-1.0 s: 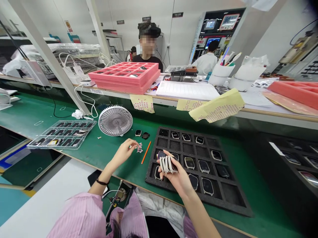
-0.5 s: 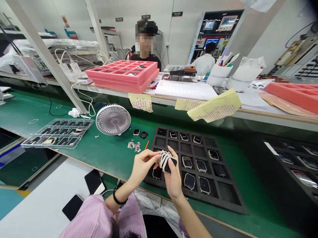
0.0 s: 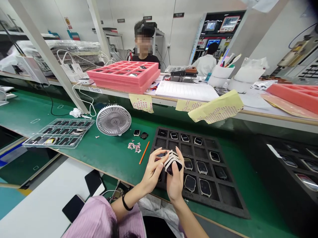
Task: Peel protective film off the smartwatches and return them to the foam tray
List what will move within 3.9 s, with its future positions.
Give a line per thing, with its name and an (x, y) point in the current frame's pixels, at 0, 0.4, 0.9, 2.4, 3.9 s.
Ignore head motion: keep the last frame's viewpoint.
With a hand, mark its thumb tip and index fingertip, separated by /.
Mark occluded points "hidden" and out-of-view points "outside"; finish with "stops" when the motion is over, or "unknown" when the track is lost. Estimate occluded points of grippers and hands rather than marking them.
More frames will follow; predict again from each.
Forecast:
stack of silver smartwatches: (172, 163) (172, 161) (172, 161) (179, 162) (177, 163)
left hand: (162, 165)/(170, 155) (144, 148)/(148, 147) (138, 146)/(139, 147) (170, 167)/(174, 157) (167, 169)/(174, 163)
right hand: (174, 162)/(177, 150) (175, 157)/(175, 148) (176, 157)/(174, 148) (182, 161)/(185, 151) (178, 164)/(183, 152)

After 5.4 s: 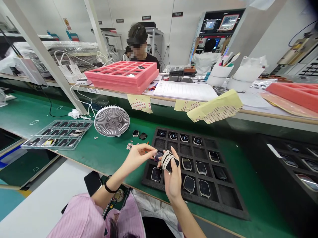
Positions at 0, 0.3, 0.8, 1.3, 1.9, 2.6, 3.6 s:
stack of silver smartwatches: (169, 161) (171, 162) (176, 162) (175, 163) (171, 163) (174, 150) (181, 148)
left hand: (155, 152)/(156, 153) (167, 159)/(169, 156) (167, 164)/(175, 159) (166, 169)/(175, 161) (166, 164)/(178, 153) (178, 158)/(177, 145) (163, 138)/(167, 135)
right hand: (173, 158)/(172, 148) (174, 161)/(175, 150) (177, 163)/(182, 151) (175, 162)/(176, 149) (167, 158)/(174, 143) (174, 151)/(169, 147) (178, 147)/(177, 143)

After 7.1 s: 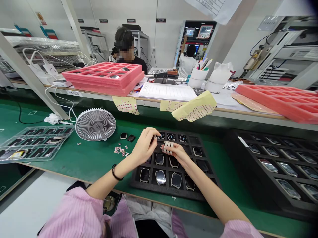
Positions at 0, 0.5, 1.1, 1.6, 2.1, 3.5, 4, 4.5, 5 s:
stack of silver and black smartwatches: hidden hidden hidden hidden hidden (208, 167) (192, 163) (191, 164) (184, 152)
left hand: (154, 140)/(160, 139) (157, 150)/(163, 139) (161, 149)/(165, 139) (177, 153)/(181, 147) (175, 153)/(179, 147) (208, 171)/(210, 161) (189, 166)/(190, 162) (188, 168)/(195, 159) (184, 159)/(186, 153)
right hand: (164, 147)/(164, 143) (165, 147)/(164, 143) (193, 130)/(188, 133) (194, 139)/(194, 138) (194, 146)/(198, 147) (223, 162)/(222, 157) (222, 162)/(221, 157) (220, 162)/(215, 160) (220, 162)/(215, 160)

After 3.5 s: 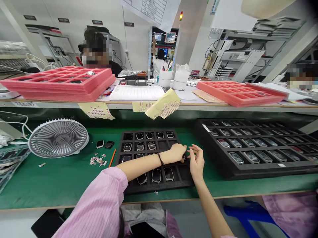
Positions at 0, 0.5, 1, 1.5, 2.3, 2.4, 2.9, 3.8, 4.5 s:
stack of silver and black smartwatches: (183, 157) (169, 157) (169, 158) (161, 148) (156, 159) (156, 159) (151, 161) (139, 165) (135, 164)
left hand: (184, 161)/(184, 152) (167, 161)/(167, 156) (166, 163)/(171, 153) (161, 155)/(162, 149) (153, 164)/(158, 155) (154, 164)/(158, 154) (148, 162)/(153, 155) (95, 165)/(97, 164) (110, 159)/(112, 159)
right hand: (192, 150)/(192, 146) (191, 150)/(191, 146) (190, 151)/(187, 149) (190, 150)/(187, 150) (188, 152)/(185, 151) (182, 153)/(180, 151) (144, 158)/(146, 150) (141, 159)/(135, 158) (138, 159)/(133, 154)

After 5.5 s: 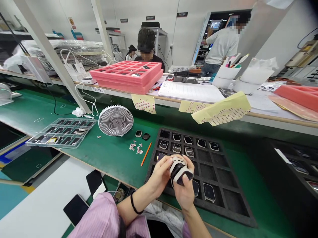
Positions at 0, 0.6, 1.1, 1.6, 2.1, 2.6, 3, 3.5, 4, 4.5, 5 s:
stack of silver and black smartwatches: (180, 170) (170, 169) (173, 168) (174, 166) (174, 165) (177, 166) (173, 165) (170, 165) (170, 165) (169, 166) (163, 173)
left hand: (172, 159)/(176, 160) (150, 150)/(151, 149) (134, 144)/(134, 146) (165, 157)/(167, 153) (167, 159)/(170, 156) (166, 162)/(173, 157) (163, 163)/(172, 163) (133, 149)/(131, 150) (132, 150)/(131, 151) (143, 151)/(142, 152) (160, 172)/(163, 174)
right hand: (182, 173)/(183, 159) (173, 167)/(173, 154) (178, 165)/(176, 153) (179, 165)/(180, 153) (175, 167)/(180, 154) (177, 168)/(182, 155) (173, 164)/(175, 152) (172, 162)/(171, 150) (175, 160)/(171, 149) (174, 159)/(165, 151) (166, 163)/(159, 166)

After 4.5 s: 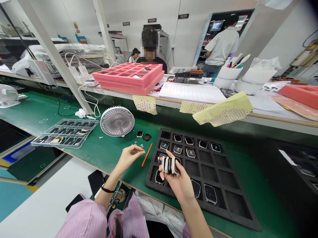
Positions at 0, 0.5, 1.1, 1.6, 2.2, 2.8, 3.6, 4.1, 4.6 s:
stack of silver and black smartwatches: (170, 166) (164, 172) (160, 178) (152, 182) (158, 175) (161, 174) (161, 178) (157, 186) (160, 187)
left hand: (144, 151)/(143, 152) (160, 171)/(164, 173) (157, 181)/(158, 180) (149, 180)/(145, 170) (134, 145)/(132, 147) (136, 146)/(134, 147) (161, 175)/(161, 175) (159, 181)/(159, 181) (159, 187)/(162, 172)
right hand: (175, 159)/(166, 150) (167, 162)/(159, 166) (160, 168)/(155, 177) (150, 174)/(145, 168) (158, 168)/(154, 158) (162, 166)/(157, 157) (163, 166)/(155, 173) (159, 172)/(149, 183) (159, 177)/(148, 169)

